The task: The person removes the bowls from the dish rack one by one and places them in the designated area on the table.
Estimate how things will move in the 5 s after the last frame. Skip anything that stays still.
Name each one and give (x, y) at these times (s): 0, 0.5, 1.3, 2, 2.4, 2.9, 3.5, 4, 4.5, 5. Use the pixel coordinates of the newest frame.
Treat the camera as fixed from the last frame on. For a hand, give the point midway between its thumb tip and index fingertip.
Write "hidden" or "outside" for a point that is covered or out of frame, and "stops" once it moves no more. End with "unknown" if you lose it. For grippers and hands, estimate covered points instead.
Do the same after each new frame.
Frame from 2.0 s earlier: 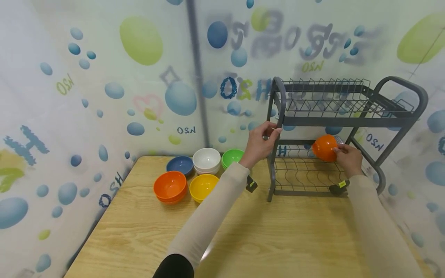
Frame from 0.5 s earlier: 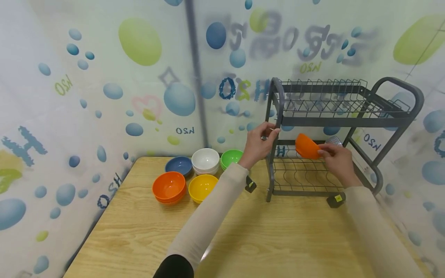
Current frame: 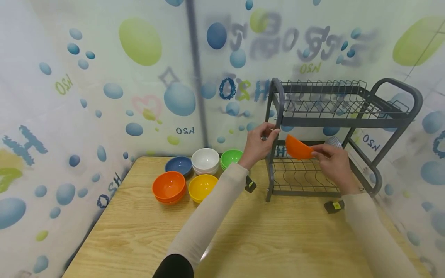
orange plastic bowl: (299, 148) (297, 152) (284, 160) (266, 169) (256, 172) (244, 166) (216, 161) (194, 164) (173, 171) (169, 181)
left hand: (276, 130) (275, 130) (263, 149) (257, 186) (248, 190) (236, 185) (212, 179) (191, 179) (172, 185) (168, 193)
right hand: (308, 151) (308, 157) (295, 168) (274, 178) (264, 181) (257, 171) (273, 145) (271, 134) stops

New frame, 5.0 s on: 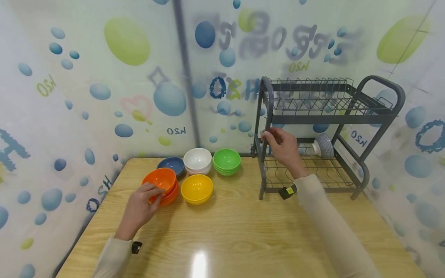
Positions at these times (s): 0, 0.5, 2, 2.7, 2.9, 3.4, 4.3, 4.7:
left hand: (160, 194) (161, 197) (223, 169) (255, 143) (259, 135) (269, 128) stops
right hand: (260, 133) (260, 132) (260, 132) (263, 131) (268, 131) (290, 132) (325, 136) (329, 144)

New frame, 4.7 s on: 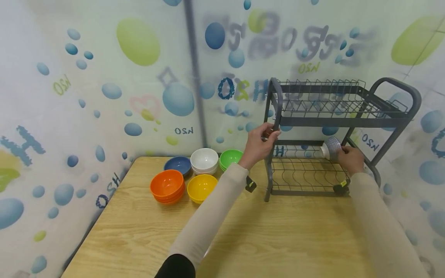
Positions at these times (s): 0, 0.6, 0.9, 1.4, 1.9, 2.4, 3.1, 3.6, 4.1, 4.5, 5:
blue patterned ceramic bowl: (332, 149) (331, 149) (330, 149) (323, 149) (315, 150) (306, 155) (299, 156) (289, 167) (277, 174) (266, 171) (252, 169)
left hand: (276, 132) (277, 132) (276, 132) (276, 132) (276, 132) (277, 132) (271, 138) (276, 170) (267, 189) (258, 184) (248, 184)
right hand: (338, 147) (339, 149) (340, 149) (332, 148) (323, 148) (315, 154) (314, 159) (303, 172) (294, 180) (277, 176) (280, 143)

